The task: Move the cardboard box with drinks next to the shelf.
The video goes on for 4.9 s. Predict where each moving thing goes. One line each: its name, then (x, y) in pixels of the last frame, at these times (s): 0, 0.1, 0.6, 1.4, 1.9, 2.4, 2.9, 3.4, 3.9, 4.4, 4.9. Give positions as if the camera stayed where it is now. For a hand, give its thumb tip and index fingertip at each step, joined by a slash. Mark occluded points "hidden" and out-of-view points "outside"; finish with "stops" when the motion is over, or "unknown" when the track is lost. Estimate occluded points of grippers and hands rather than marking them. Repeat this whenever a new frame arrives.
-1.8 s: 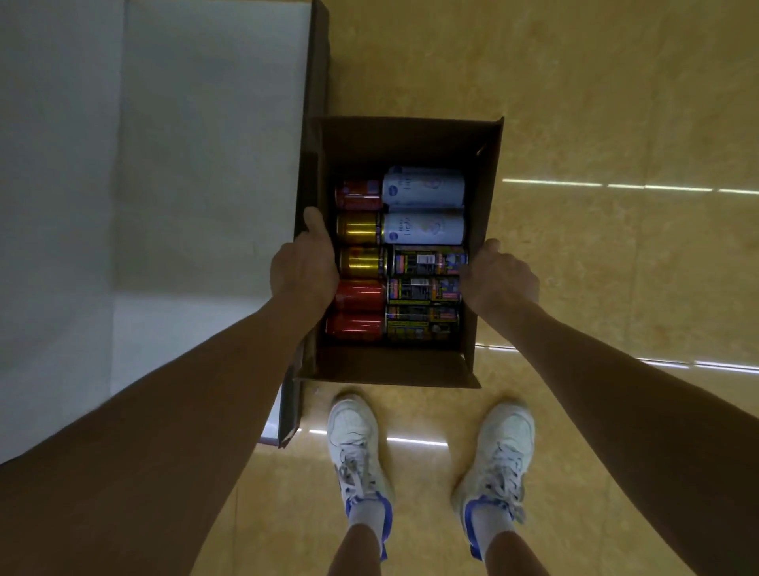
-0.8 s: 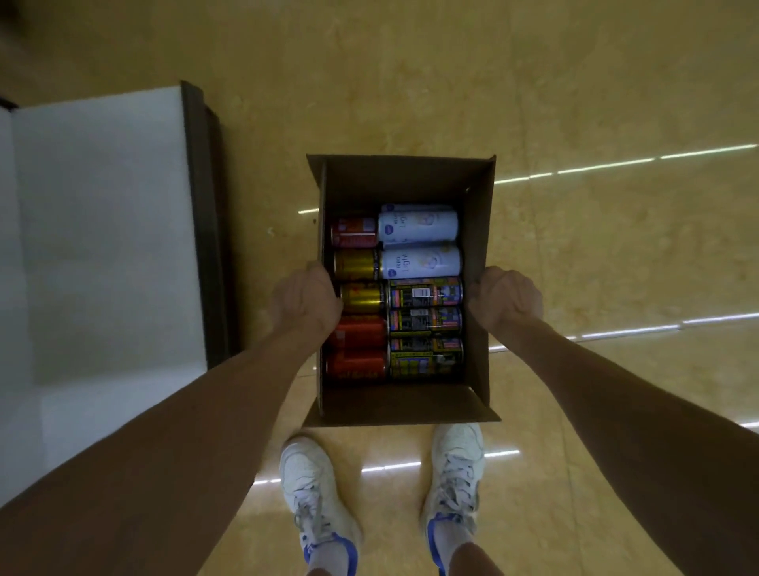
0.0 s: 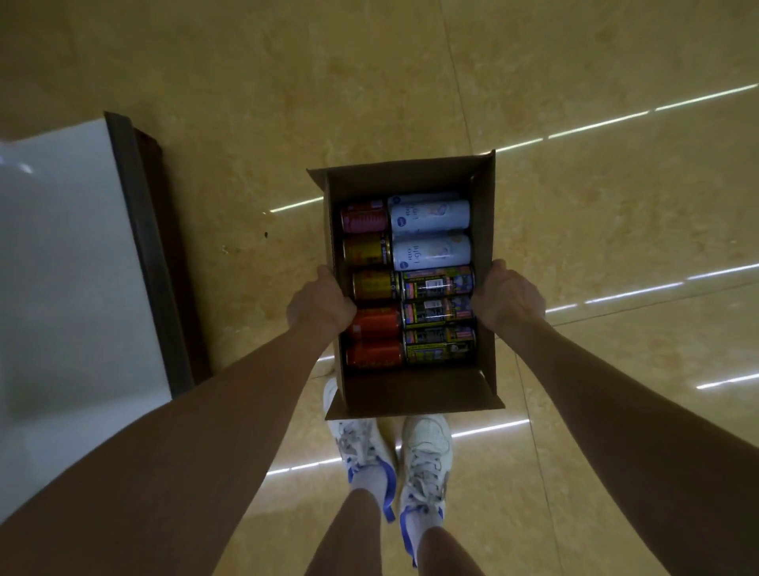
open cardboard box of drinks: (409, 285) (409, 288) (410, 295) (556, 169) outside outside outside hidden outside hidden hidden
left hand: (344, 299)/(328, 280) (343, 301)/(327, 282) (337, 285)/(330, 299) (452, 51)/(433, 75) outside unknown
right hand: (475, 291)/(493, 277) (471, 297)/(490, 279) (474, 274)/(492, 278) outside outside unknown

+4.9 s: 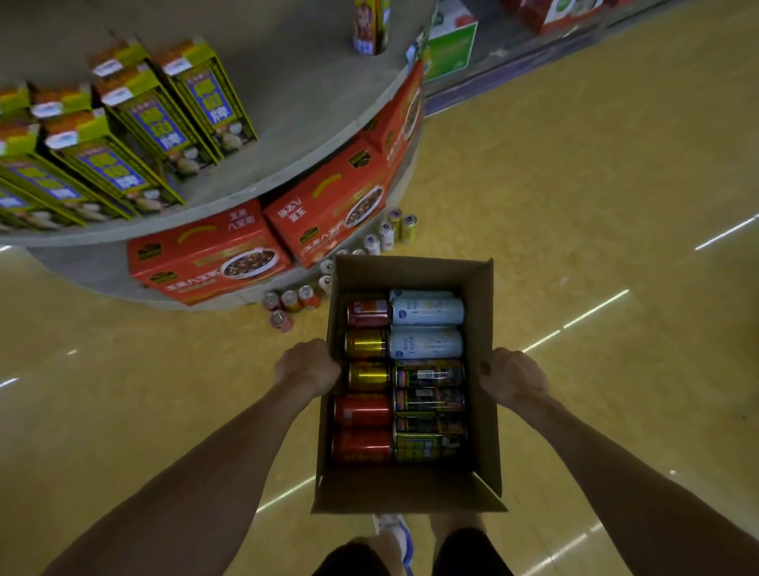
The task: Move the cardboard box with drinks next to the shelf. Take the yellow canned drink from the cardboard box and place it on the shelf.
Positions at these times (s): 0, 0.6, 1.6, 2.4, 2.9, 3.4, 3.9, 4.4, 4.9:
open cardboard box of drinks: (410, 384) (436, 308) (447, 292) stops
yellow Red Bull can: (369, 376) (369, 376) (369, 376) (369, 376) (369, 376) (369, 376) (369, 376) (425, 285) (425, 280)
left hand: (329, 361)/(325, 361) (385, 271)/(379, 277) (418, 259)/(413, 260) (416, 263)/(413, 260) (429, 280)/(426, 285) (427, 283)/(424, 281) (427, 283)/(421, 272) (425, 285)/(421, 279) (425, 283)/(425, 278)
right hand: (485, 360)/(492, 365) (490, 295)/(495, 305) (484, 297)/(487, 304) (467, 300)/(469, 309) (442, 292)/(440, 300) (434, 289)/(434, 289) (428, 282)/(431, 276) stops

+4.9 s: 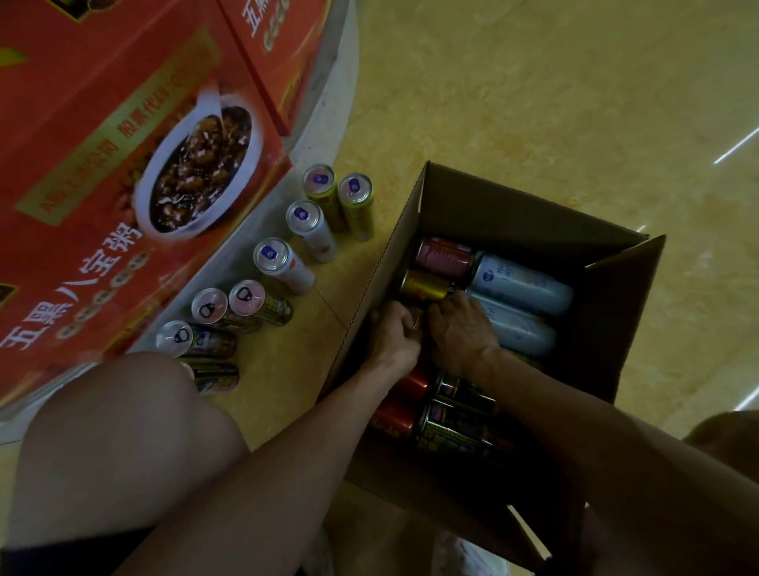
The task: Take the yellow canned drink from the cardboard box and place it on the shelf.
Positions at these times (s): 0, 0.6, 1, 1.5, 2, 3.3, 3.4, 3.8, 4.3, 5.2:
yellow Red Bull can: (415, 323) (437, 286) (463, 268) (427, 241) (441, 231) hidden hidden hidden hidden hidden
left hand: (416, 335)/(413, 323) (449, 288)/(418, 253) (473, 316)/(436, 236) (459, 289)/(439, 250) (469, 287)/(445, 234) unknown
right hand: (423, 341)/(428, 316) (427, 316)/(443, 276) (447, 268)/(467, 254) (439, 263)/(434, 241) (433, 258)/(454, 227) unknown

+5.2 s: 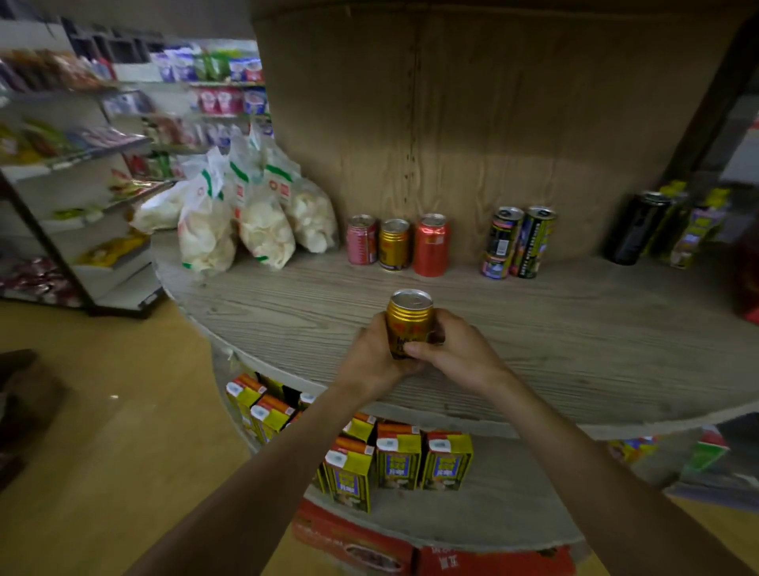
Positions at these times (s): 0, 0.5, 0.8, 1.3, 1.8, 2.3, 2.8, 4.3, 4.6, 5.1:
yellow Red Bull can: (409, 322) (396, 294) (385, 276) (377, 271) (378, 271) (380, 272) (381, 265) (383, 260) (383, 260) hidden
left hand: (425, 363)/(400, 322) (408, 325)/(385, 297) (393, 304)/(377, 275) (385, 299)/(375, 268) (382, 299)/(367, 253) (382, 299)/(369, 259) (387, 290)/(371, 250) (389, 328)/(389, 302) (501, 405)/(505, 372) outside
right hand: (404, 346)/(415, 320) (388, 317)/(404, 287) (373, 295)/(392, 269) (392, 238)/(391, 237) (383, 231)/(384, 228) (387, 224)/(383, 227) (399, 220)/(391, 220) (407, 320)/(408, 298) (525, 412)/(524, 391) outside

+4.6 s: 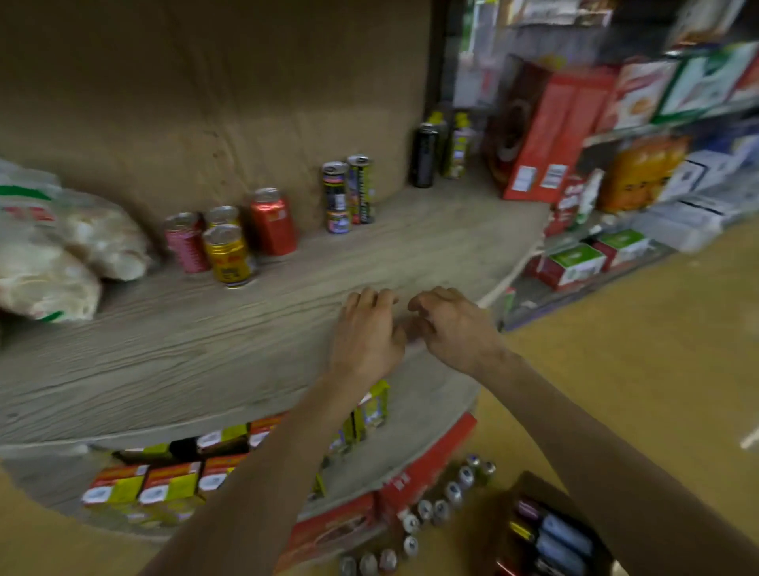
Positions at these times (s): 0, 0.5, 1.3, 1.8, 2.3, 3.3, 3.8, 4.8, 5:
yellow Red Bull can: (522, 531) (522, 531) (522, 531) (522, 531) (522, 531) (522, 514) (545, 513) (550, 519) (562, 533)
left hand: (404, 328)/(394, 302) (631, 463)/(621, 435) (584, 526)/(579, 505) (540, 554)/(535, 530) (523, 546)/(510, 513) (526, 529)/(514, 504) (548, 520)/(541, 513) (560, 536)/(545, 510) (574, 550)/(554, 523)
right hand: (422, 323)/(413, 309) (639, 457)/(626, 432) (598, 530)/(593, 517) (552, 558)/(550, 540) (532, 545)/(533, 533) (524, 532)/(534, 520) (542, 524)/(556, 518) (545, 535)/(551, 527) (557, 549)/(562, 540)

